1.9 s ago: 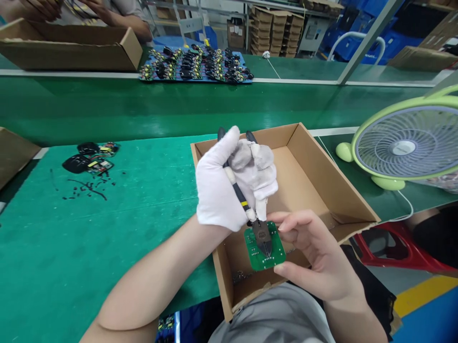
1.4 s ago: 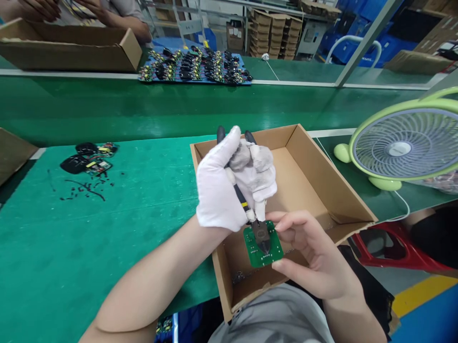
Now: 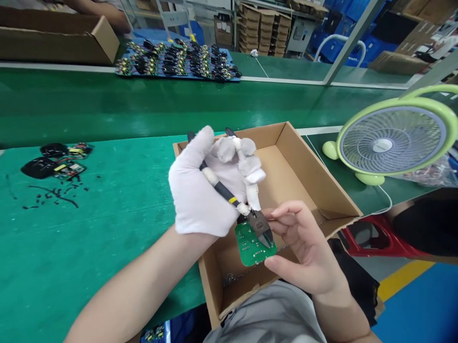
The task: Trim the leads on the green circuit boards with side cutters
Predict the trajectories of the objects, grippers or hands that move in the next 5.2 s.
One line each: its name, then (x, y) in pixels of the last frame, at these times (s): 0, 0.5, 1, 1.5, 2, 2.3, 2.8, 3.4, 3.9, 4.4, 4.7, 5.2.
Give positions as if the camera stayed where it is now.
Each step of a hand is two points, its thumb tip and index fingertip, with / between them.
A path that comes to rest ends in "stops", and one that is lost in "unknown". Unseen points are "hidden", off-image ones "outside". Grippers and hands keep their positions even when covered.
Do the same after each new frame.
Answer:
side cutters with black and yellow handles: (250, 212) (247, 221) (245, 220) (249, 222) (245, 224) (245, 221) (247, 222) (244, 227) (240, 202) (234, 197) (237, 199) (228, 190)
green circuit board with black plug: (255, 241) (247, 252) (245, 249) (246, 248) (242, 248) (241, 248) (241, 250) (240, 251) (258, 229) (266, 225) (271, 217) (272, 218)
left hand: (209, 128)/(218, 162) (214, 135)/(218, 171) (204, 134)/(215, 171) (225, 132)/(221, 171) (216, 131)/(217, 177) (223, 131)/(223, 171) (226, 132)/(222, 170) (229, 129)/(224, 175) (185, 119)/(199, 154) (176, 123)/(184, 152) (180, 126)/(188, 157) (176, 124)/(178, 151)
right hand: (260, 261)/(273, 219) (256, 273)/(263, 228) (254, 270)/(259, 227) (255, 270)/(262, 227) (253, 267)/(253, 228) (251, 266)/(256, 222) (251, 270)/(260, 222) (250, 271)/(256, 227) (260, 248)/(281, 209) (267, 242)/(291, 209) (273, 233)/(301, 205) (279, 232)/(303, 206)

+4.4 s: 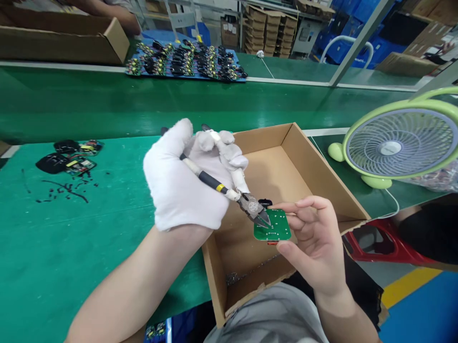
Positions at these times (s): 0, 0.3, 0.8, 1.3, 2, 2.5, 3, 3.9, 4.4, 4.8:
side cutters with black and yellow handles: (240, 196) (243, 199) (235, 189) (241, 192) (237, 194) (234, 196) (240, 191) (239, 196) (229, 187) (242, 192)
green circuit board with black plug: (272, 225) (278, 218) (279, 219) (278, 222) (274, 221) (268, 224) (279, 221) (275, 227) stops
left hand: (187, 122)/(194, 150) (190, 125)/(198, 155) (186, 123)/(188, 150) (189, 127)/(197, 152) (187, 127)/(189, 162) (179, 117)/(185, 159) (177, 122)/(191, 162) (186, 120)/(189, 165) (174, 118)/(178, 157) (182, 124)/(193, 162)
right hand: (273, 242)/(298, 210) (280, 233)/(308, 206) (286, 232)/(310, 207) (276, 241)/(308, 209) (270, 245)/(308, 218) (268, 249)/(296, 219) (275, 243)/(299, 226) (269, 249)/(289, 236) stops

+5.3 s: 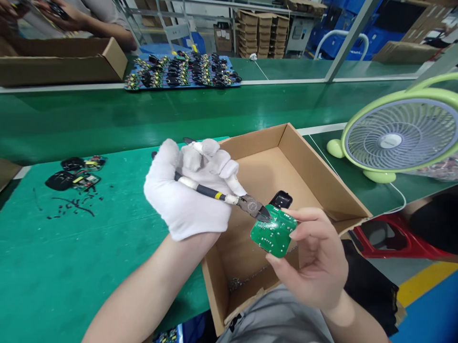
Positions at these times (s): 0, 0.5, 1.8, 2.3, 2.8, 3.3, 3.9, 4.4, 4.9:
side cutters with black and yellow handles: (238, 199) (230, 205) (229, 195) (232, 197) (233, 200) (227, 205) (229, 201) stops
green circuit board with black plug: (274, 231) (263, 239) (275, 235) (274, 229) (274, 231) (268, 234) (274, 230) (272, 234) (274, 237)
left hand: (171, 139)/(185, 175) (159, 132)/(170, 175) (174, 133)/(181, 162) (180, 137)/(184, 163) (177, 139)/(181, 173) (150, 129)/(163, 175) (155, 131)/(172, 165) (171, 135)/(179, 166) (173, 135)/(177, 162)
right hand: (270, 252)/(289, 239) (261, 262)/(275, 248) (280, 256)/(292, 233) (273, 252)/(294, 237) (272, 251)/(293, 241) (268, 257)/(286, 241) (271, 254)/(294, 236) (269, 258)/(297, 230) (278, 257)/(299, 224)

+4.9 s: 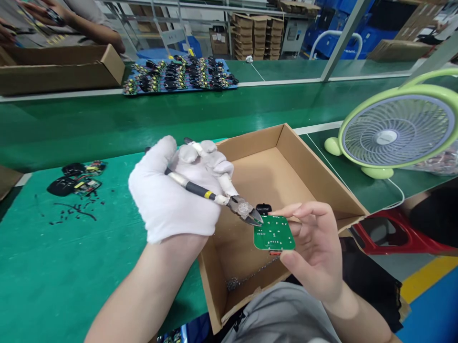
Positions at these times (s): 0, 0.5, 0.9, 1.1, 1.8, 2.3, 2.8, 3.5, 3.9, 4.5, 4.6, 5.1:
side cutters with black and yellow handles: (229, 200) (240, 203) (238, 202) (238, 202) (231, 205) (234, 201) (238, 199) (235, 206) (237, 203) (235, 206) (233, 206) (231, 207)
green circuit board with black plug: (274, 233) (264, 236) (267, 233) (267, 233) (257, 239) (259, 236) (262, 233) (255, 237) (260, 233) (256, 237) (255, 237) (250, 238)
left hand: (172, 137)/(177, 164) (182, 144)/(191, 172) (173, 143)/(187, 173) (174, 143)/(185, 174) (159, 135)/(173, 179) (165, 134)/(180, 174) (163, 133)/(190, 166) (167, 140)/(183, 179) (163, 139)/(182, 177) (170, 143)/(183, 179) (167, 141)/(179, 180) (164, 133)/(176, 178)
right hand: (278, 253)/(298, 219) (265, 258)/(290, 226) (265, 256)/(293, 227) (265, 255)/(292, 229) (259, 262)/(275, 238) (262, 258)/(280, 232) (264, 255)/(284, 229) (259, 260)/(275, 235) (264, 258)/(286, 231) (258, 261)/(281, 239) (257, 263)/(279, 237) (248, 269)/(263, 221)

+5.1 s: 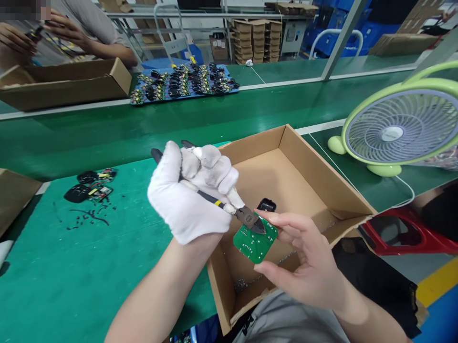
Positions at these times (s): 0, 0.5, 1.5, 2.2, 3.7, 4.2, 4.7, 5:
side cutters with black and yellow handles: (235, 209) (233, 197) (234, 194) (231, 195) hidden hidden outside (97, 201)
green circuit board with black plug: (255, 239) (260, 238) (270, 238) (271, 236) hidden hidden hidden (176, 144)
green circuit board with black plug: (106, 174) (106, 174) (106, 174) (106, 174) (106, 174) (143, 177) (186, 180) (254, 188)
green circuit board with black plug: (100, 192) (100, 192) (100, 192) (100, 192) (100, 192) (100, 192) (181, 238) (144, 259)
left hand: (170, 140)/(183, 183) (169, 139)/(178, 173) (173, 139)/(190, 160) (174, 140)/(185, 159) unknown
right hand: (255, 270)/(267, 222) (264, 268)/(275, 222) (281, 262)/(278, 222) (280, 256)/(274, 217) unknown

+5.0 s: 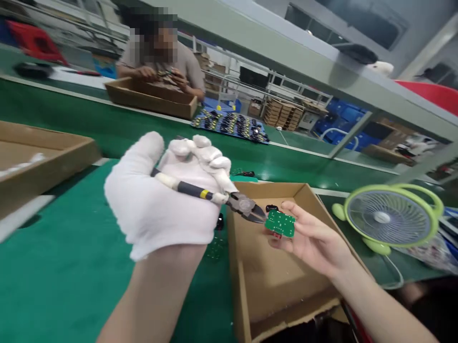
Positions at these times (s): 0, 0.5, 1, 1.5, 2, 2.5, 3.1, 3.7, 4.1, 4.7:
side cutters with black and yellow handles: (228, 198) (270, 220) (275, 222) (276, 223) (273, 227) (275, 227) (282, 227) (278, 227) (270, 221) (274, 219)
green circuit board with black plug: (280, 224) (289, 263) (290, 267) (290, 263) (285, 270) (287, 269) (289, 268) (285, 267) (286, 268) (288, 264)
left hand: (157, 136)/(166, 155) (244, 172)/(247, 186) (248, 176)/(258, 190) (249, 175)/(260, 190) (250, 176)/(250, 199) (248, 175)/(254, 198) (253, 171)/(271, 181) (248, 171)/(266, 183) (244, 173)/(252, 189) (246, 174)/(254, 188)
right hand: (293, 223)/(284, 208) (317, 260)/(302, 239) (318, 256)/(306, 238) (317, 254)/(310, 237) (311, 261)/(304, 240) (309, 262)/(299, 242) (312, 261)/(303, 240) (308, 261)/(301, 242) (313, 260)/(303, 242) (309, 261)/(310, 239)

